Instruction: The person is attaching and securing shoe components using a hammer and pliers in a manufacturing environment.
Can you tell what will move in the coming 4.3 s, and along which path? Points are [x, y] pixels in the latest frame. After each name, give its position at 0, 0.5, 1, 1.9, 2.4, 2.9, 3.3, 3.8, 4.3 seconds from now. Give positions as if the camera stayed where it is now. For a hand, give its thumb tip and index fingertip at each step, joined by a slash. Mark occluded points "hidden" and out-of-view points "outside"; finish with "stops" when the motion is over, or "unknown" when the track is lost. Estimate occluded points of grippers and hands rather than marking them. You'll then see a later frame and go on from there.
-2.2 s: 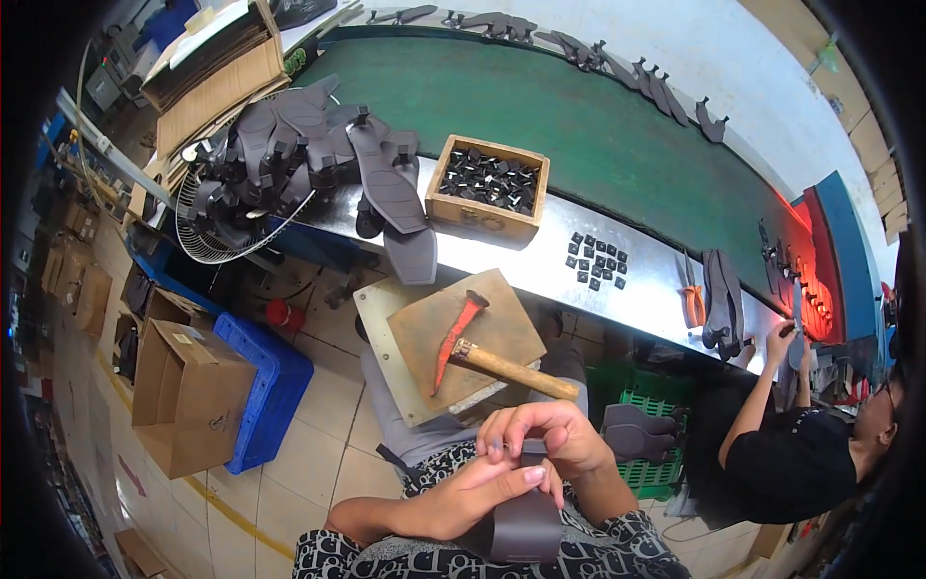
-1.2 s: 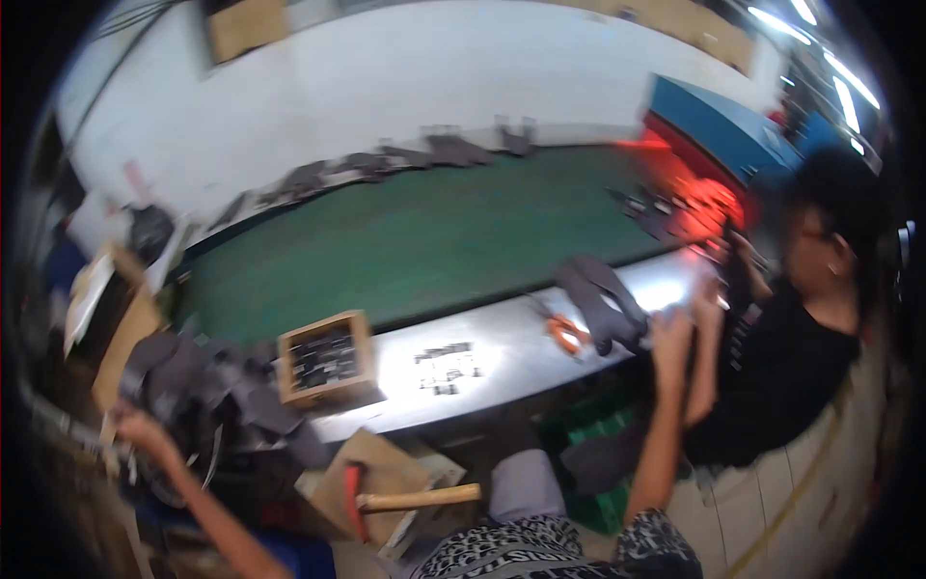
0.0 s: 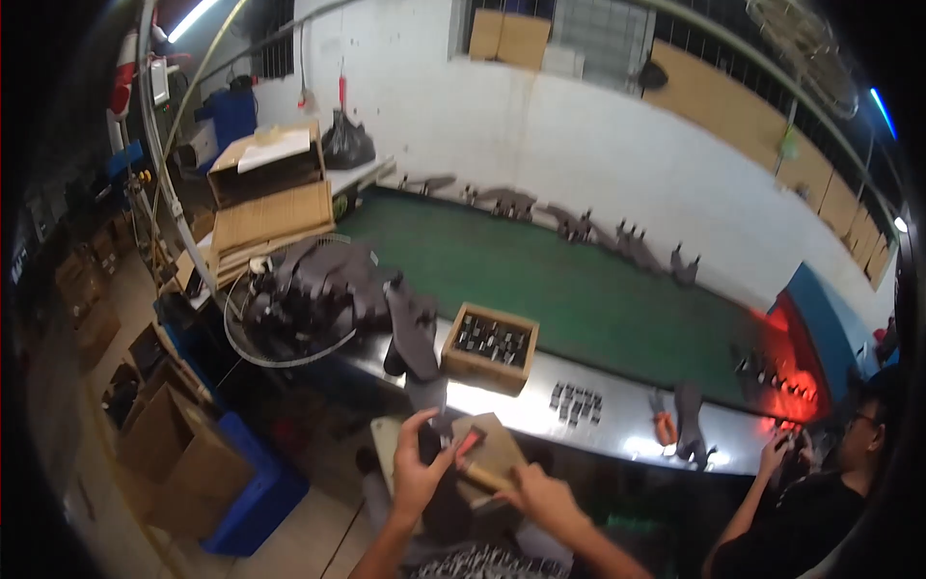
red-headed hammer with wooden handle: [485, 472] [579, 476] [591, 472] [607, 430] [603, 436] [565, 445] [562, 443] [502, 397] [478, 415]
dark heeled shoe sole: [441, 492] [489, 482] [519, 485] [519, 485] [519, 485] [519, 485] [519, 485] [481, 489] [488, 497]
small black heel tip: hidden hidden hidden hidden [545, 454] [525, 469] [513, 471] [472, 416] hidden
left hand: [453, 445]/[429, 412] [481, 417]/[465, 403] [501, 340]/[493, 329] [527, 351]/[518, 317] [542, 462]/[543, 414] [528, 471]/[521, 436] [513, 483]/[500, 430] [478, 427]/[472, 411] [474, 437]/[469, 421]
right hand: [496, 498]/[519, 476] [570, 513]/[582, 506] [572, 477]/[571, 483] [579, 441]/[578, 424] [554, 459]/[549, 440] [522, 479]/[519, 456] [517, 477]/[511, 465] [488, 421]/[488, 410] [487, 435]/[482, 422]

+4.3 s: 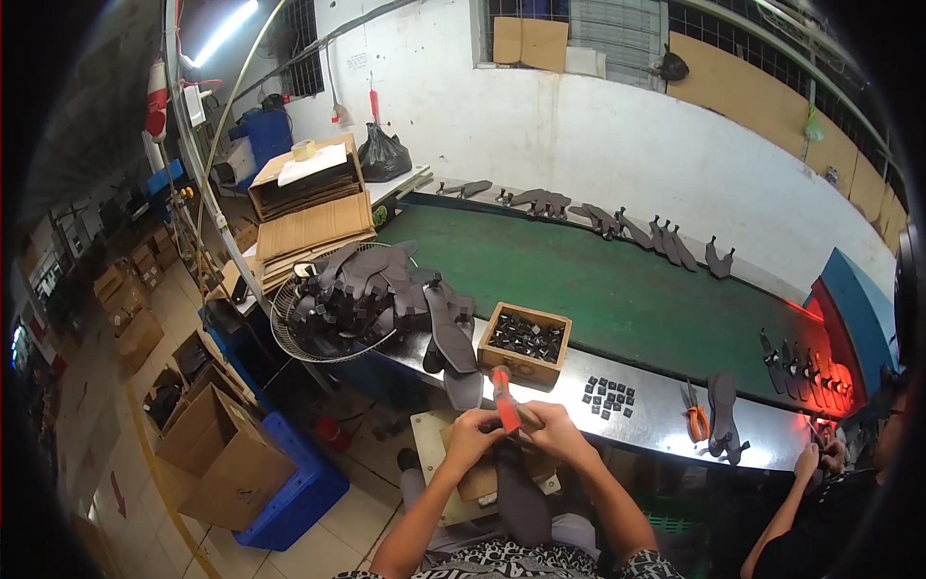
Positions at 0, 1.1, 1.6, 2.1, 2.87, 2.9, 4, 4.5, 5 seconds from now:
red-headed hammer with wooden handle: [511, 407] [532, 421] [614, 426] [537, 425] [517, 464] stops
orange-handled pliers: [694, 415] [694, 415] [694, 415] [694, 415] [694, 415] [694, 415] [643, 442] [589, 478] [588, 486]
dark heeled shoe sole: [518, 489] [520, 486] [516, 490] [523, 485] [524, 554] [524, 554] [549, 532] [543, 543] [537, 546]
small black heel tip: hidden hidden [507, 428] [515, 453] [533, 506] [535, 507] [541, 474] hidden hidden
left hand: [507, 429]/[503, 415] [510, 433]/[507, 420] [515, 446]/[491, 399] [518, 446]/[505, 409] [530, 516]/[541, 526] [531, 516]/[543, 526] [549, 481]/[556, 496] [550, 499]/[558, 512] [545, 501]/[547, 519]
right hand: [519, 426]/[515, 414] [538, 446]/[541, 417] [574, 458]/[574, 424] [542, 455]/[544, 434] [538, 506]/[515, 491] [540, 503]/[518, 489] [650, 447]/[641, 459] [624, 492]/[609, 485] [617, 501]/[612, 492]

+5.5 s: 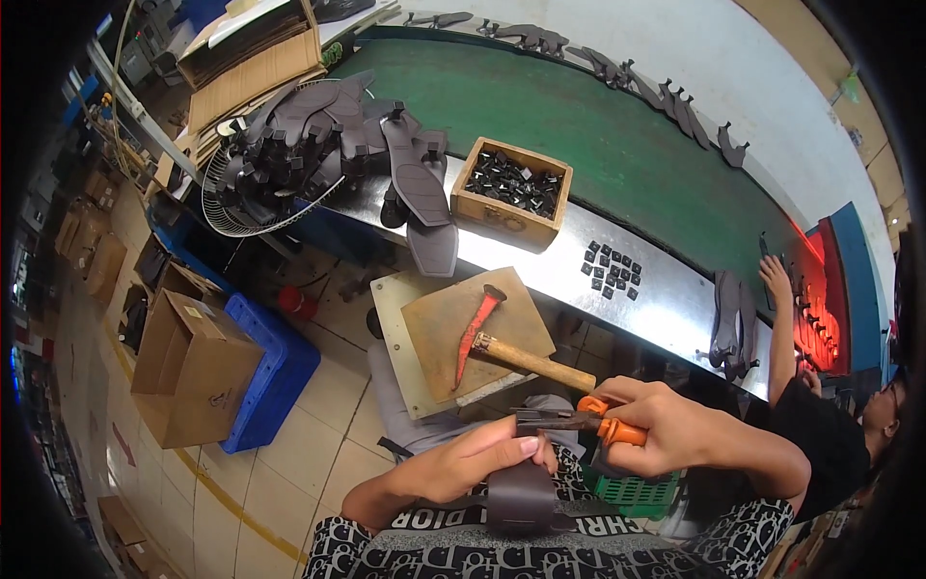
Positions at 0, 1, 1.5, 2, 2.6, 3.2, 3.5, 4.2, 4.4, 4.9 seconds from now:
orange-handled pliers: [584, 420] [575, 426] [588, 413] [702, 302] [598, 414] [595, 426] [592, 428] [584, 434] stops
dark heeled shoe sole: [521, 495] [486, 503] [475, 502] [477, 493] [506, 513] [511, 515] [506, 510] [514, 518] stops
small black heel tip: hidden [495, 426] [494, 423] [483, 410] [520, 432] [519, 438] [516, 434] [516, 442] stops
left hand: [534, 439]/[535, 461] [509, 446]/[513, 463] [507, 437]/[521, 452] [499, 424]/[509, 443] [532, 449]/[541, 470] [533, 456]/[541, 475] [539, 460]/[546, 473] [547, 467]/[544, 489] stops
right hand: [612, 455]/[606, 437] [590, 462]/[598, 451] [593, 456]/[594, 444] [694, 316]/[699, 315] [623, 447]/[613, 433] [623, 459]/[615, 441] [619, 462]/[610, 439] stops

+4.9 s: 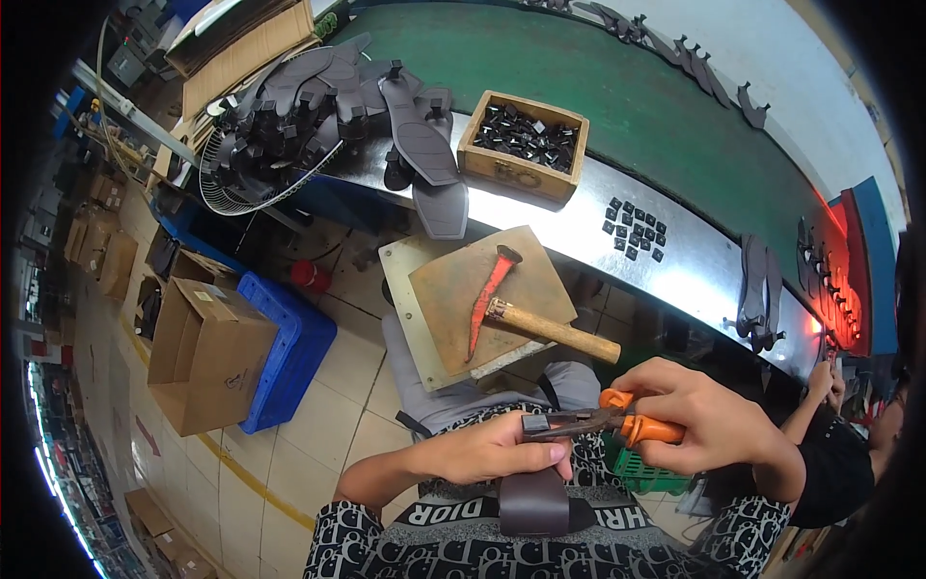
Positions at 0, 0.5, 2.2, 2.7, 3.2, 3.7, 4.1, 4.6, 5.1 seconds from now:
red-headed hammer with wooden handle: [519, 317] [519, 317] [519, 317] [519, 317] [519, 317] [519, 317] [519, 317] [519, 317] [567, 283]
orange-handled pliers: [605, 418] [607, 418] [732, 276] [735, 291] stops
dark heeled shoe sole: [534, 501] [533, 501] [523, 488] [649, 403] [656, 425] hidden hidden hidden hidden
dark heeled shoe sole: [773, 297] [773, 297] [773, 297] [773, 297] [773, 297] [759, 304] [830, 263] [506, 374] [477, 334]
left hand: [565, 450]/[567, 470] [563, 451]/[566, 471] [562, 441]/[552, 467] [749, 456]/[761, 376] outside/[597, 573] [523, 350]/[528, 327] [532, 332]/[533, 300] [496, 307]/[482, 271] [451, 274]/[437, 252]
right hand: [649, 448]/[633, 423] [646, 450]/[634, 422] [729, 290]/[739, 283] [660, 433]/[665, 412] [707, 412]/[719, 415] [757, 319]/[758, 320] [835, 293]/[844, 289] [552, 290]/[560, 251] [572, 312]/[592, 309]

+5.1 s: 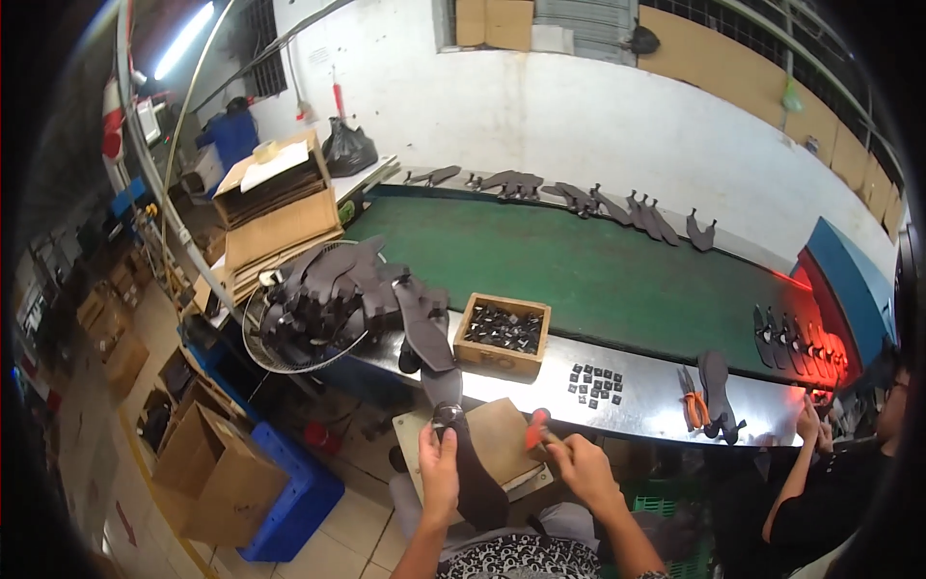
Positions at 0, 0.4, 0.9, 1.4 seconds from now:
red-headed hammer with wooden handle: [547, 437] [617, 483] [616, 468] [642, 432]
dark heeled shoe sole: [472, 470] [492, 473] stops
left hand: [453, 433]/[443, 418] [483, 342]/[491, 330] [475, 330]/[479, 325] [564, 392]/[570, 384]
right hand: [551, 457]/[569, 453] [601, 492]/[597, 507] [598, 480]/[594, 492] [609, 442]/[608, 424]

